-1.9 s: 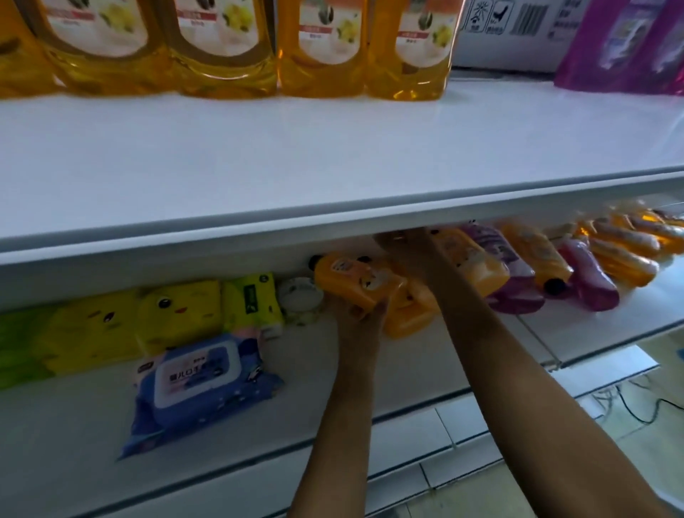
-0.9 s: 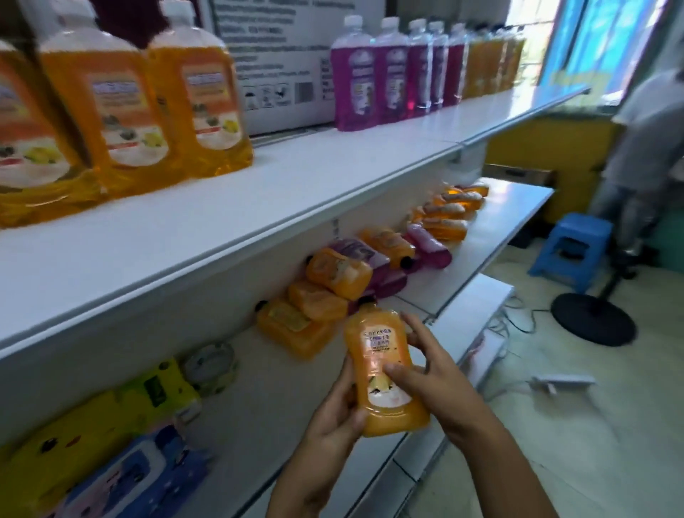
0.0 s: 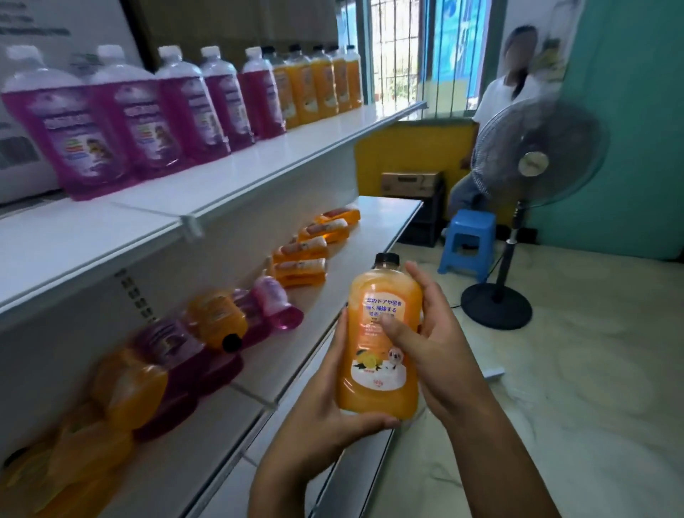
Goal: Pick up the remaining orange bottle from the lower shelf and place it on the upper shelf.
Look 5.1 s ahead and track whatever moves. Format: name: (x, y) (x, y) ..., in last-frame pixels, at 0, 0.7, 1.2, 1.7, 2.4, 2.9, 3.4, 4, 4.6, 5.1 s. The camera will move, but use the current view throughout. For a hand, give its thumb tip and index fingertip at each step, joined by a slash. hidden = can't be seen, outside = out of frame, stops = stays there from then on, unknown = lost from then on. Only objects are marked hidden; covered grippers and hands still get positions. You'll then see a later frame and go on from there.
orange bottle with black cap: (382, 340) (385, 120) (367, 63) (343, 88) (298, 92) (312, 99) stops
clear orange bottle with white cap: (297, 271) (297, 271) (297, 271) (297, 271) (297, 271) (297, 271) (297, 271) (303, 273) (365, 205) (383, 186)
left hand: (403, 421)/(350, 310) (406, 166)/(357, 98) (392, 103)/(349, 32) (367, 119)/(349, 62) (357, 120)/(336, 114) (380, 106)/(369, 96) (365, 251)/(343, 242) (327, 260)/(292, 272) (387, 223)/(351, 207) (404, 203)/(368, 183)
right hand: (377, 314)/(404, 262) (387, 121)/(401, 50) (369, 73)/(371, 6) (349, 97)/(346, 38) (308, 98)/(294, 49) (355, 100)/(345, 73) (352, 229)/(345, 221) (274, 274)/(266, 272) (370, 202)/(342, 183) (381, 183)/(359, 162)

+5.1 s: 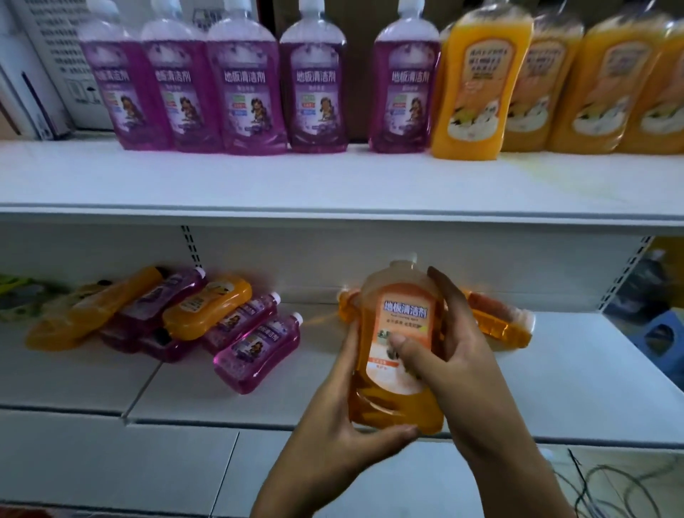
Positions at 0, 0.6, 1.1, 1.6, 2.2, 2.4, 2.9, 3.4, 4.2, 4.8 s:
clear orange bottle with white cap: (399, 347) (320, 373) (43, 381) outside outside outside outside outside outside outside
left hand: (425, 423)/(382, 316) (340, 450)/(283, 337) (10, 463)/outside outside outside outside outside outside outside outside
right hand: (394, 337)/(432, 265) (302, 357)/(348, 289) outside/(11, 288) outside outside outside outside outside outside outside

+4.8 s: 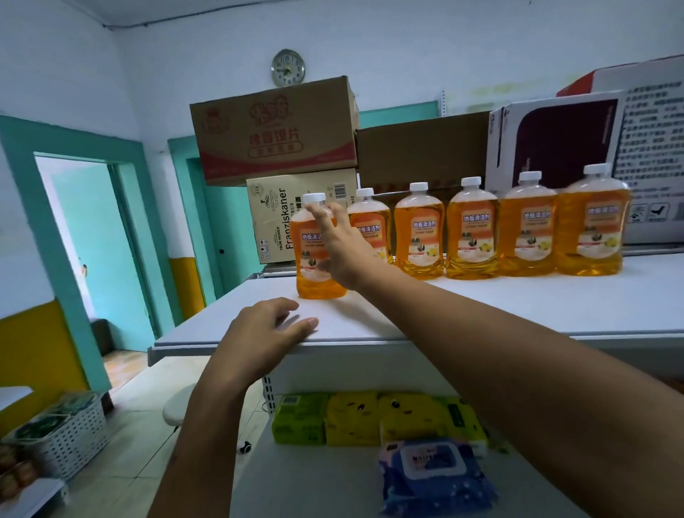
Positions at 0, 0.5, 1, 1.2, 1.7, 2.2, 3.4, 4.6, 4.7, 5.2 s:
orange bottle with black cap: outside outside outside outside outside outside (661, 436) outside outside outside
left hand: (316, 315)/(300, 298) (282, 336)/(273, 314) (538, 448)/(536, 430) (586, 438)/(589, 418) outside outside/(679, 407) outside/(627, 407) outside outside outside
right hand: (322, 266)/(308, 204) (359, 286)/(359, 248) (683, 501)/(674, 470) outside outside (657, 394)/(653, 392) (646, 412)/(652, 375) outside outside outside

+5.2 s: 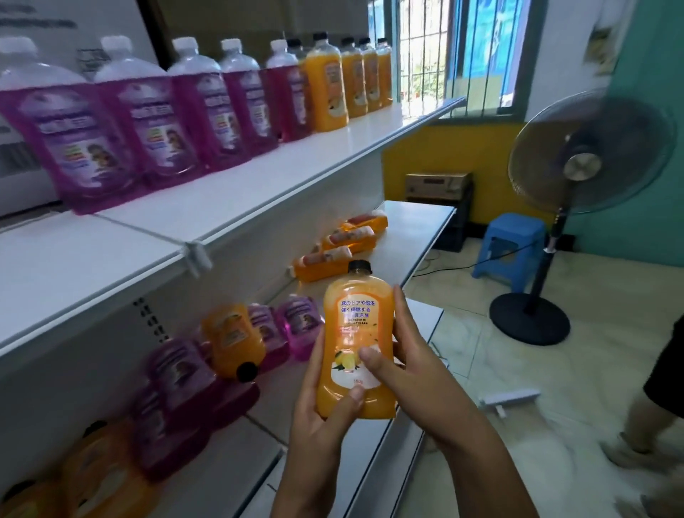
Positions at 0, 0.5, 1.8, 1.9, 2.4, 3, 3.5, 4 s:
orange bottle with black cap: (358, 344) (416, 257) (468, 128) (471, 115) (454, 62) (402, 74) (359, 84) (348, 85)
left hand: (371, 388)/(329, 329) (422, 281)/(395, 247) (481, 144)/(450, 118) (485, 135)/(454, 105) unknown
right hand: (360, 340)/(401, 277) (419, 256)/(449, 217) (470, 133)/(483, 104) (471, 122)/(485, 91) (454, 71)/(456, 33) (402, 85)/(395, 49) (359, 94)/(359, 59) (353, 94)/(350, 83)

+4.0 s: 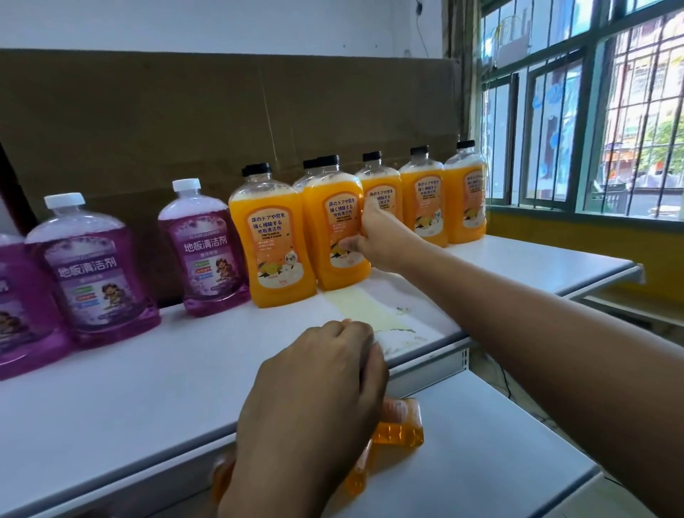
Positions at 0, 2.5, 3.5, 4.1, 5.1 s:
clear orange bottle with white cap: (222, 477) outside hidden hidden hidden
left hand: (387, 331)/(382, 310) outside unknown
right hand: (348, 239)/(360, 218) outside/(205, 485) unknown

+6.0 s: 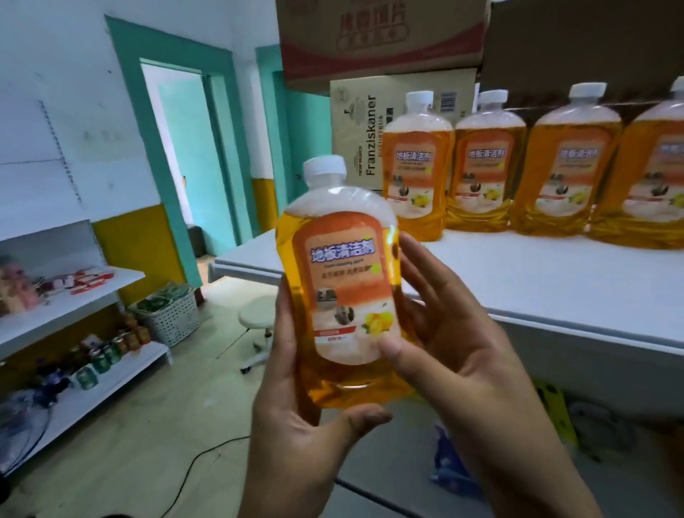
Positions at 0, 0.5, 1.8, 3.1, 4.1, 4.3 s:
clear orange bottle with white cap: (344, 288) (562, 215) (492, 178) hidden hidden hidden
left hand: (409, 429)/(297, 282) (601, 347)/(482, 163) (461, 264)/(452, 248) outside outside outside
right hand: (382, 342)/(409, 235) (572, 304)/outside (492, 226)/(485, 199) outside outside outside

